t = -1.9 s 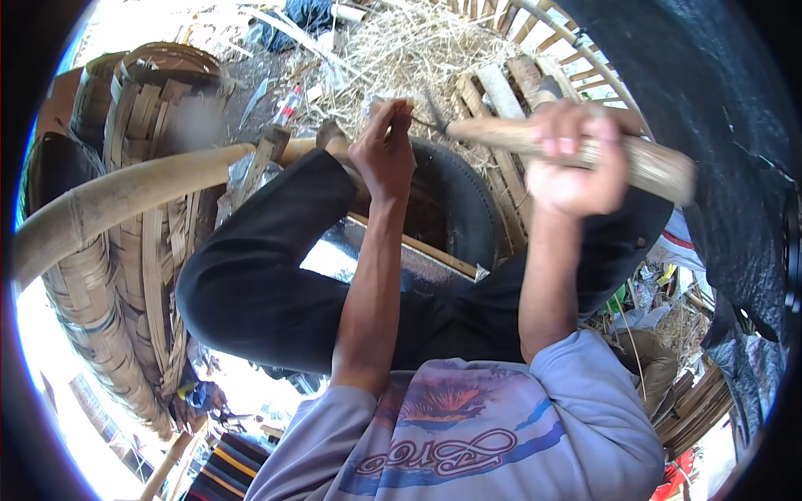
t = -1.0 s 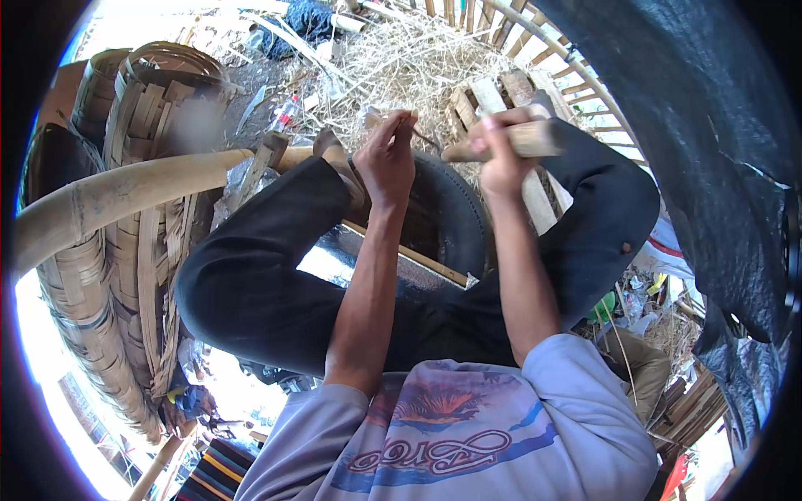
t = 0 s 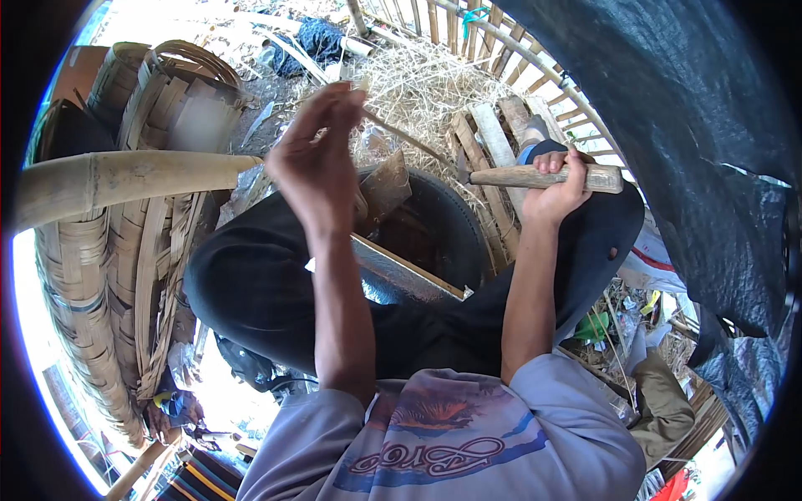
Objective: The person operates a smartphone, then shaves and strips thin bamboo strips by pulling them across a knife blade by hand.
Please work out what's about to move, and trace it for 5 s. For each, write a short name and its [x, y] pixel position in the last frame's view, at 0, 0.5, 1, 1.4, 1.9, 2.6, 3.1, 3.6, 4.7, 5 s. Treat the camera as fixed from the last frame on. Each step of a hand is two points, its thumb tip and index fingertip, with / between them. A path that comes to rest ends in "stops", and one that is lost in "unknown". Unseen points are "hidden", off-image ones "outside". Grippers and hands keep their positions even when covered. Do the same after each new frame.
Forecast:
wooden-handled knife: [533, 177] [523, 201] [498, 195] [479, 194] [424, 198] [414, 230] [429, 262] [400, 177] [387, 159] [382, 162]
thin bamboo strip: [391, 130] [261, 230] [113, 369] [77, 377] [105, 313] [141, 261] [139, 211] [172, 186] [120, 214] [119, 216]
left hand: [352, 100]/[345, 86] [158, 220]/[138, 186] unknown
right hand: [574, 154]/[574, 152] [552, 169]/[554, 171] [518, 158]/[524, 165] [499, 155]/[506, 162] [425, 161]/[434, 166] [394, 190]/[404, 193] [384, 202]/[401, 188] [383, 119]/[397, 127] [360, 152]/[366, 159] [353, 156]/[360, 165]

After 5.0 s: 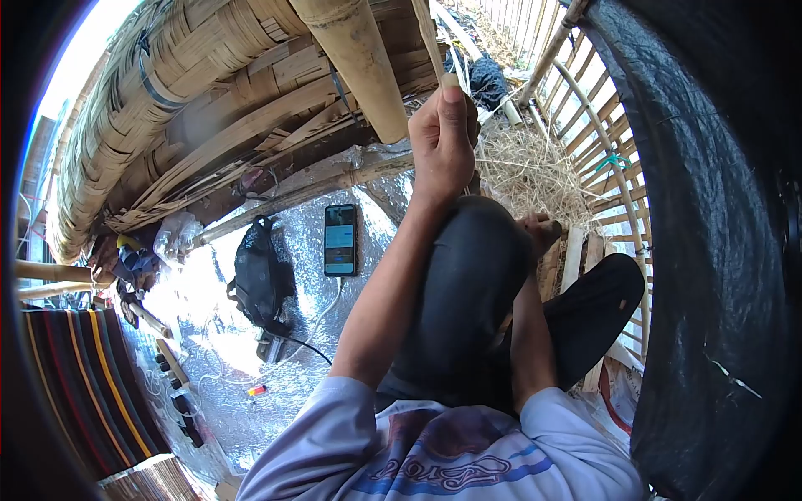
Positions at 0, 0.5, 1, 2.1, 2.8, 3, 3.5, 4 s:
thin bamboo strip: [446, 85] [424, 123] [442, 128] [439, 132] [533, 120] [561, 108] [548, 107] [536, 106]
left hand: [445, 86]/[461, 125] [396, 84]/[418, 125] [410, 81]/[426, 125] [413, 87]/[427, 129] [538, 112]/[543, 141] [461, 159]/[461, 139] [335, 236]/[330, 222] [324, 271]/[325, 256]
right hand: [531, 213]/[529, 221] [528, 213]/[526, 221] [536, 224]/[534, 230] [529, 216]/[527, 229] [488, 221]/[484, 218] [494, 221]/[488, 218] unknown

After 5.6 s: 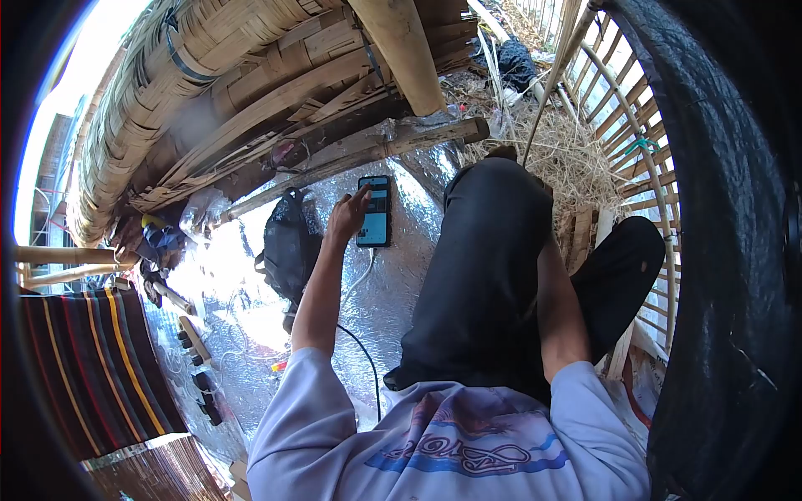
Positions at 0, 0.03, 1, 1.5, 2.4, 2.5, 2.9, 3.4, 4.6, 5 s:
thin bamboo strip: [551, 81] [551, 82] [551, 76] [554, 79] [565, 77] [571, 78] [566, 73] [562, 78] [567, 82] [568, 84]
black smartphone: [373, 210] [373, 210] [392, 212] stops
left hand: [367, 196]/[366, 185] [367, 195]/[365, 184] [404, 228]/[368, 207] [374, 222]/[373, 206] [386, 201]/[376, 184] [388, 197]/[376, 181] [391, 204]/[380, 188] stops

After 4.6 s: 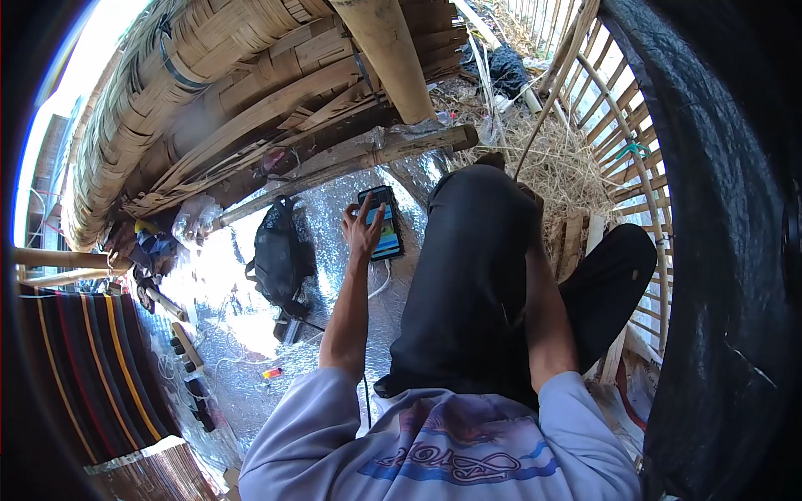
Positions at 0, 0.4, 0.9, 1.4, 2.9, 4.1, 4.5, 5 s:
wooden-handled knife: hidden hidden hidden hidden hidden [529, 199] [571, 202] [554, 215]
thin bamboo strip: [555, 88] [556, 90] [554, 91] [555, 93] [559, 95] [542, 103] [482, 80] [455, 81]
right hand: [521, 188]/[506, 190] [522, 189]/[506, 193] [523, 188]/[505, 193] [523, 189]/[505, 194] [524, 190]/[507, 193] [512, 194]/[514, 187] [578, 180]/[578, 184] [549, 196]/[548, 202]

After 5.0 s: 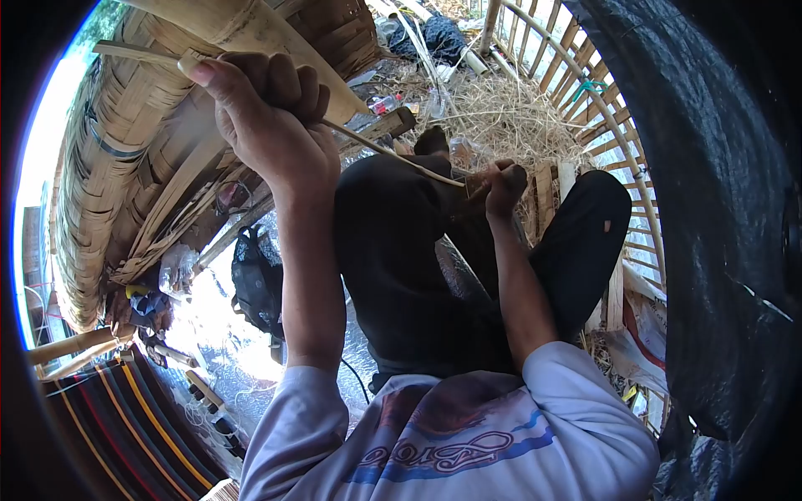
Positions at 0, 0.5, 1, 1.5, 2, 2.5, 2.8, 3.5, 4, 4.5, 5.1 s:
thin bamboo strip: [288, 105] [291, 110] [291, 107] [297, 103] [303, 102] [303, 105] [310, 95] [308, 100] [313, 99] [327, 106] [330, 106]
left hand: [188, 74]/[259, 100] [191, 73]/[260, 106] [192, 72]/[260, 109] [191, 74]/[261, 103] [194, 69]/[266, 101] [194, 70]/[268, 104] [198, 64]/[270, 100] [196, 59]/[260, 93] [200, 59]/[265, 90] [196, 61]/[262, 95] [206, 56]/[267, 94]
right hand: [493, 161]/[494, 168] [514, 161]/[514, 167] [502, 163]/[501, 169] [496, 163]/[496, 171] [497, 156]/[500, 164] [493, 164]/[495, 173] [495, 163]/[497, 175] [510, 162]/[508, 167] [520, 164]/[518, 168] [511, 160]/[511, 165] [512, 160]/[514, 172]

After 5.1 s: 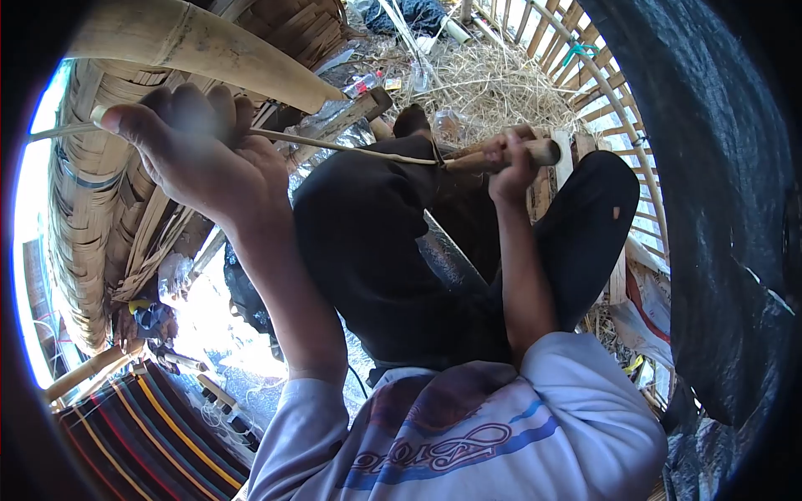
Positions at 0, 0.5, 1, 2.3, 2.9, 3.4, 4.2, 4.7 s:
wooden-handled knife: [496, 158] [527, 154] [575, 177] [574, 171] [563, 161] [587, 163] [577, 169] [518, 153]
thin bamboo strip: [248, 130] [261, 119] [323, 54] [334, 60] [334, 63] [321, 70] [323, 71] [328, 78]
left hand: [107, 123]/[179, 136] [130, 117]/[201, 120] outside/[264, 22] [204, 11]/[255, 32] [203, 6]/[252, 20] [196, 18]/[237, 48] [200, 20]/[241, 40] [191, 25]/[234, 47]
right hand: [494, 139]/[497, 152] [549, 128]/[548, 132] [614, 156]/[603, 162] [572, 148]/[563, 155] [558, 144]/[544, 147] [607, 145]/[590, 148] [575, 144]/[560, 152] [498, 135]/[500, 147]

